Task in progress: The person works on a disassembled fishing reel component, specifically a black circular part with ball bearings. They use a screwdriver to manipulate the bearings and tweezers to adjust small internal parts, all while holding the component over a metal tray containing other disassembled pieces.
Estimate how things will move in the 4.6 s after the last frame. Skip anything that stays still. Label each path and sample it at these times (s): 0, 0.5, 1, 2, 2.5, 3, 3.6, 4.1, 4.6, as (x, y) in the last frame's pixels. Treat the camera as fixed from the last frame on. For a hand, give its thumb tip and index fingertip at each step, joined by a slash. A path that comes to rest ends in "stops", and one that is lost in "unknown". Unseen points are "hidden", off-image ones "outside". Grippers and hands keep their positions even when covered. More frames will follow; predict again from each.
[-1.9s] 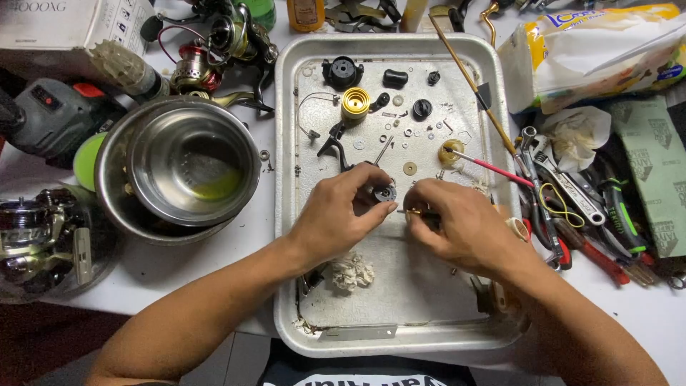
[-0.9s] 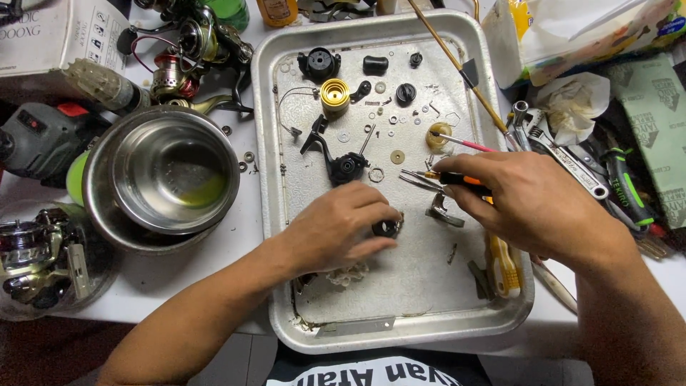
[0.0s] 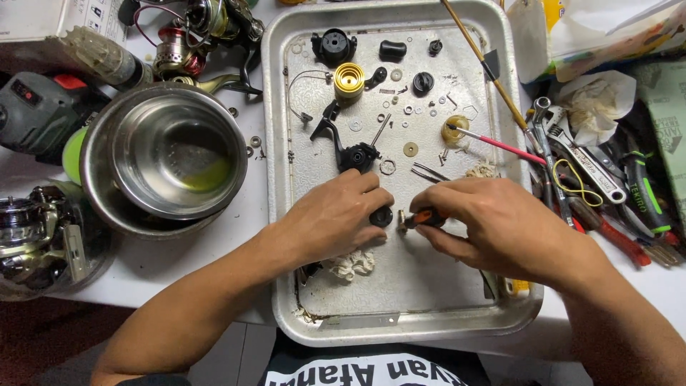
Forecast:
right hand: (418, 230)/(420, 218) (419, 219)/(419, 201) (422, 221)/(416, 205) (398, 216)/(420, 218) (406, 215)/(403, 211) (392, 223)/(399, 212) (382, 223)/(399, 199) (419, 221)/(397, 186) (391, 216)/(411, 200)

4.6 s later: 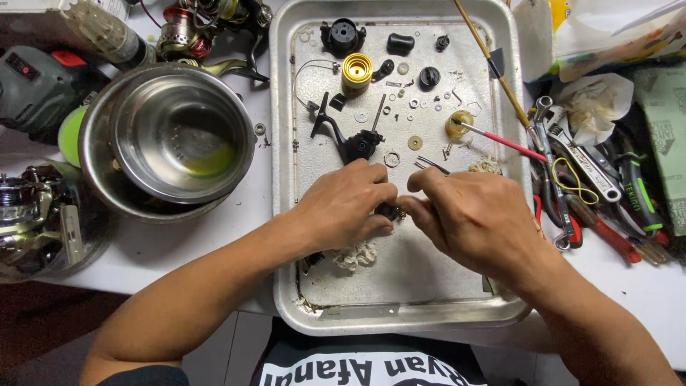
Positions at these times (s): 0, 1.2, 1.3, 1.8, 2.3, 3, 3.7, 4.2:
black circular roller bearing: (387, 211) (386, 211) (387, 212) (387, 206) (387, 208) (389, 191) (409, 193) (417, 194)
black and orange screwdriver: hidden (422, 211) (422, 208) (426, 205) (428, 201) (437, 199) (450, 205) (450, 205)
left hand: (393, 231)/(389, 204) (393, 229)/(390, 204) (391, 231)/(391, 203) (393, 224)/(393, 192) (391, 220)/(390, 196) (393, 205)/(399, 180) (403, 210)/(416, 167) (405, 213)/(414, 167)
right hand: (400, 206)/(420, 190) (397, 224)/(422, 204) (409, 209)/(419, 203) (430, 209)/(430, 193) (413, 207)/(420, 194) (432, 205)/(435, 188) (420, 204)/(423, 167) (425, 207)/(432, 193)

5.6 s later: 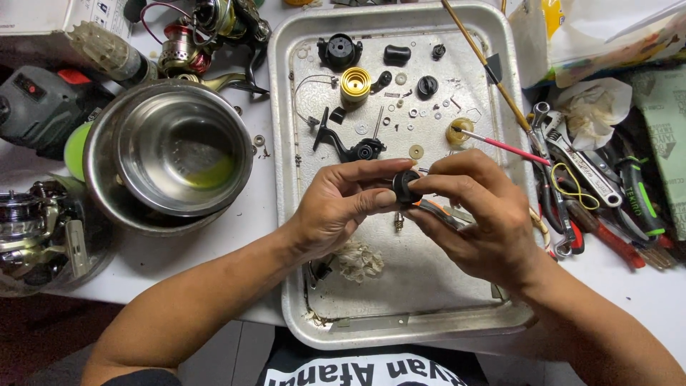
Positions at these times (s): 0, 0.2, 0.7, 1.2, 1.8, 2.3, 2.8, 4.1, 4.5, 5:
black circular roller bearing: (405, 188) (405, 185) (407, 187) (403, 187) (402, 201) (404, 210) (409, 218) stops
black round bearing cover: (409, 187) (410, 184) (412, 185) (429, 182) hidden hidden hidden hidden hidden hidden
left hand: (390, 199)/(405, 163) (389, 194)/(401, 161) (390, 195)/(397, 168) (386, 193)/(396, 163) (382, 203)/(403, 169) (382, 209)/(400, 156) (387, 216)/(406, 159) (389, 225)/(406, 162) stops
right hand: (409, 208)/(416, 180) (410, 201)/(412, 180) (408, 201)/(413, 186) (426, 208)/(437, 178) (411, 202)/(416, 181) (428, 191)/(424, 174) (404, 235)/(411, 191) (414, 234)/(401, 199) stops

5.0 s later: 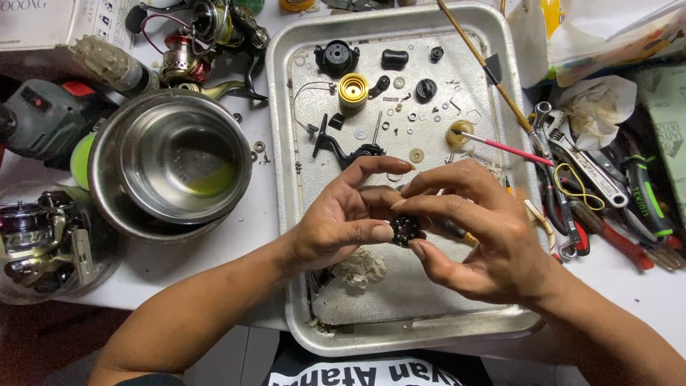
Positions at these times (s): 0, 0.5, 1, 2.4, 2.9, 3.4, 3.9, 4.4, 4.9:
black circular roller bearing: (404, 229) (404, 233) (405, 233) (409, 247) (407, 253) (410, 251) (409, 247) (407, 249) (407, 252)
left hand: (386, 233)/(405, 169) (383, 231)/(404, 166) (384, 238)/(407, 169) (382, 250)/(413, 183) (381, 259)/(414, 191) (389, 254)/(414, 190) stops
right hand: (414, 242)/(401, 207) (411, 254)/(399, 207) (398, 249)/(399, 209) (400, 259)/(400, 224) (397, 261)/(400, 230) (400, 266)/(402, 225) (400, 264)/(400, 223) (398, 268)/(399, 224) (395, 270)/(402, 226)

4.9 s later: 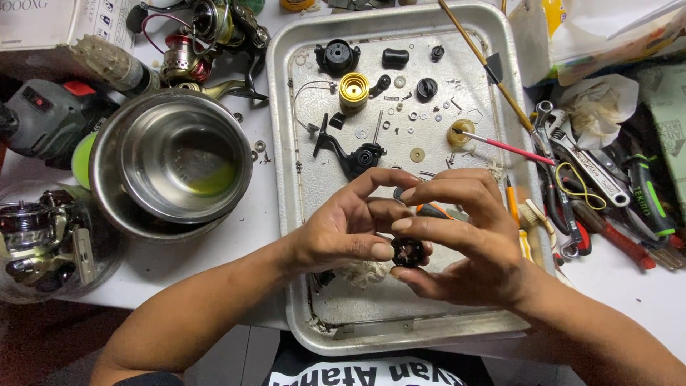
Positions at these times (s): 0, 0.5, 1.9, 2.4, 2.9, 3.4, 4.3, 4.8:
black circular roller bearing: (407, 252) (408, 254) (393, 203) (392, 204) (394, 208) (399, 222) stops
black and orange screwdriver: (438, 214) (438, 214) (438, 214) (449, 221) (457, 212) (495, 228) (489, 224) (485, 219)
left hand: (387, 252)/(415, 186) (388, 254)/(415, 184) (373, 209)/(389, 182) (373, 208)/(388, 184) (374, 213)/(389, 188) (381, 229)/(402, 201) stops
right hand: (395, 270)/(402, 226) (397, 270)/(404, 235) (423, 223)/(426, 206) (433, 234)/(464, 215) (454, 233)/(467, 213) (501, 222)/(513, 202) (494, 228)/(507, 197) (494, 230)/(504, 195)

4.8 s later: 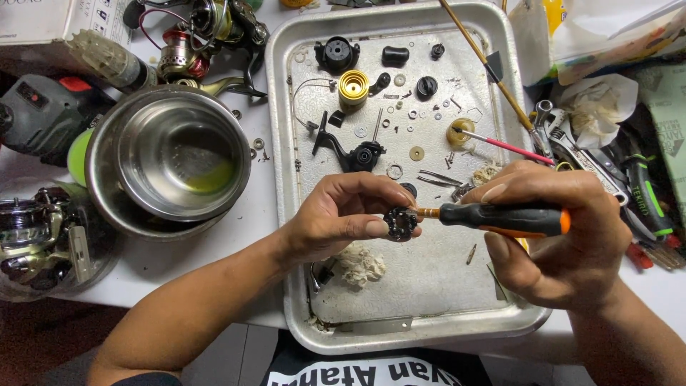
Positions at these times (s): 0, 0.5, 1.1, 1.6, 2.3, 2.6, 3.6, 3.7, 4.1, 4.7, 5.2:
black and orange screwdriver: (491, 218) (506, 217) (519, 214) (504, 218) (492, 221) (492, 221) (489, 219) (489, 219) (487, 221) stops
left hand: (381, 230)/(404, 202) (379, 226)/(404, 192) (382, 236)/(398, 207) (383, 238)/(393, 207) (380, 236)/(393, 208) (381, 234)/(392, 207) (379, 232)/(386, 211) (379, 233)/(386, 213) (381, 237)/(390, 217) (382, 241)/(391, 220) (386, 243)/(388, 224)
right hand: (494, 229)/(504, 194) (508, 231)/(529, 193) (525, 229)/(550, 187) (508, 232)/(527, 194) (494, 235)/(508, 196) (495, 233)/(504, 197) (494, 234)/(505, 195) (492, 235)/(503, 196) (489, 235)/(500, 196) stops

